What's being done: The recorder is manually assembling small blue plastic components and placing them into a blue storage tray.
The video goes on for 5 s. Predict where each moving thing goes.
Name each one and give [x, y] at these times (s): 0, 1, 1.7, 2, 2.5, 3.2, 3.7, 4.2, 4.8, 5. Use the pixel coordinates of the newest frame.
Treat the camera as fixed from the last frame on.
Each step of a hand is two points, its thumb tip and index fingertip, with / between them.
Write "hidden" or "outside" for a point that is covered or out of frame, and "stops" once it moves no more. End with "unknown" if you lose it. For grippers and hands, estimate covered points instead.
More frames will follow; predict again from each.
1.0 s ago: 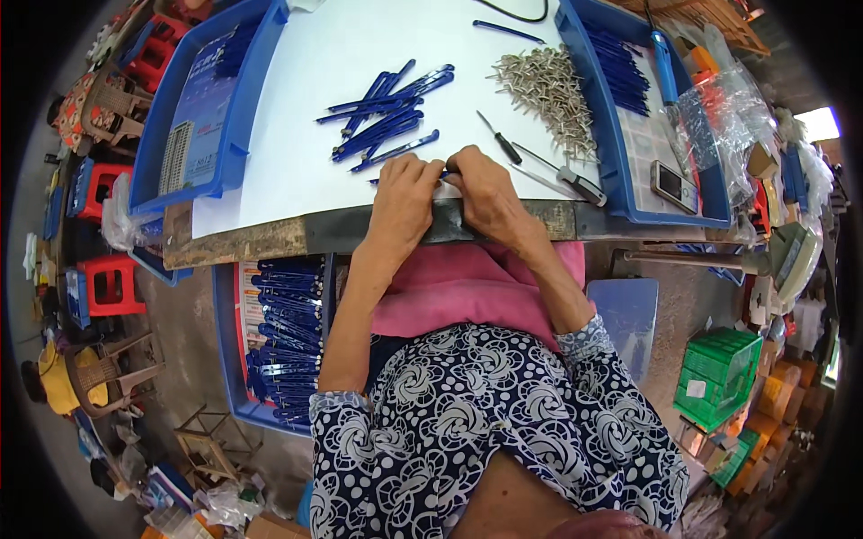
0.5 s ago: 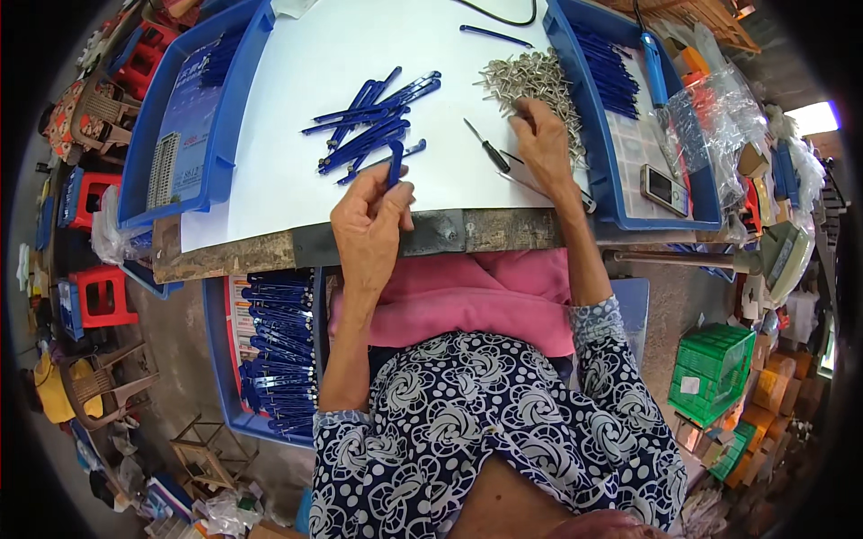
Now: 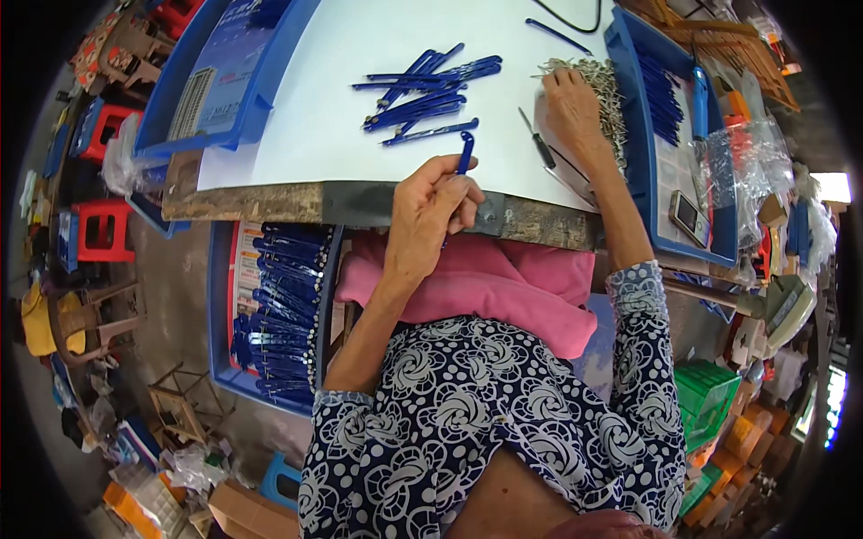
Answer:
blue plastic arm with a curved tip: [461, 170] [470, 194] [455, 200] [456, 203] [466, 185] stops
small silver metal pin: hidden [545, 133] [473, 181] [475, 183] [482, 190] stops
left hand: [465, 178]/[476, 165] [466, 175]/[480, 160] [447, 170]/[462, 168] [453, 171]/[467, 173] [469, 184]/[474, 178] [474, 196]/[473, 188] stops
right hand: [556, 97]/[551, 84] [567, 122]/[547, 125] [488, 185]/[471, 188] [491, 188]/[475, 192] [496, 193]/[480, 197] [499, 197]/[480, 199] [487, 206]/[481, 199] [493, 201]/[481, 195] [488, 206]/[480, 204] [479, 207]/[474, 206]

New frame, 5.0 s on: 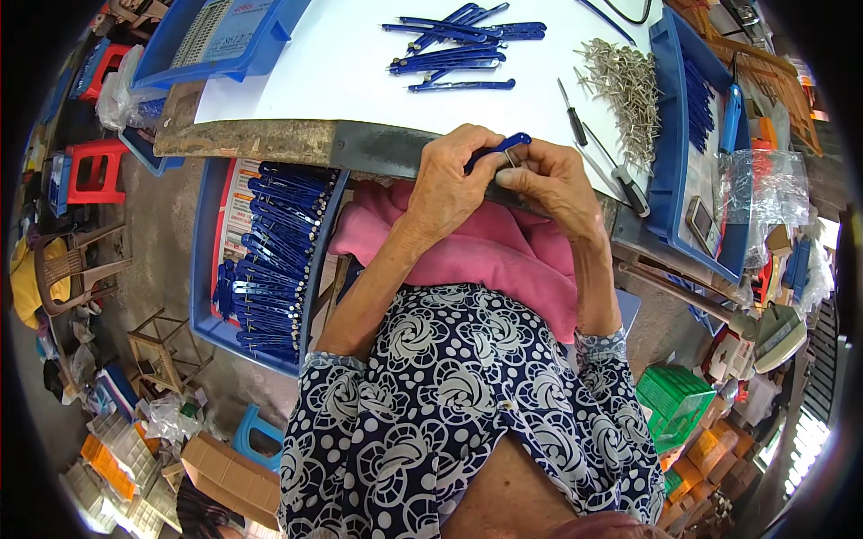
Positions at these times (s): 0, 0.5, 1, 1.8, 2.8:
left hand: [496, 156]/[499, 146] [490, 153]/[492, 146] [494, 150]/[497, 148] [505, 155]/[507, 149] [507, 165]/[510, 161]
right hand: [506, 170]/[499, 168] [505, 162]/[504, 161] [495, 163]/[505, 158] [513, 168]/[525, 141] [529, 162]/[514, 169]

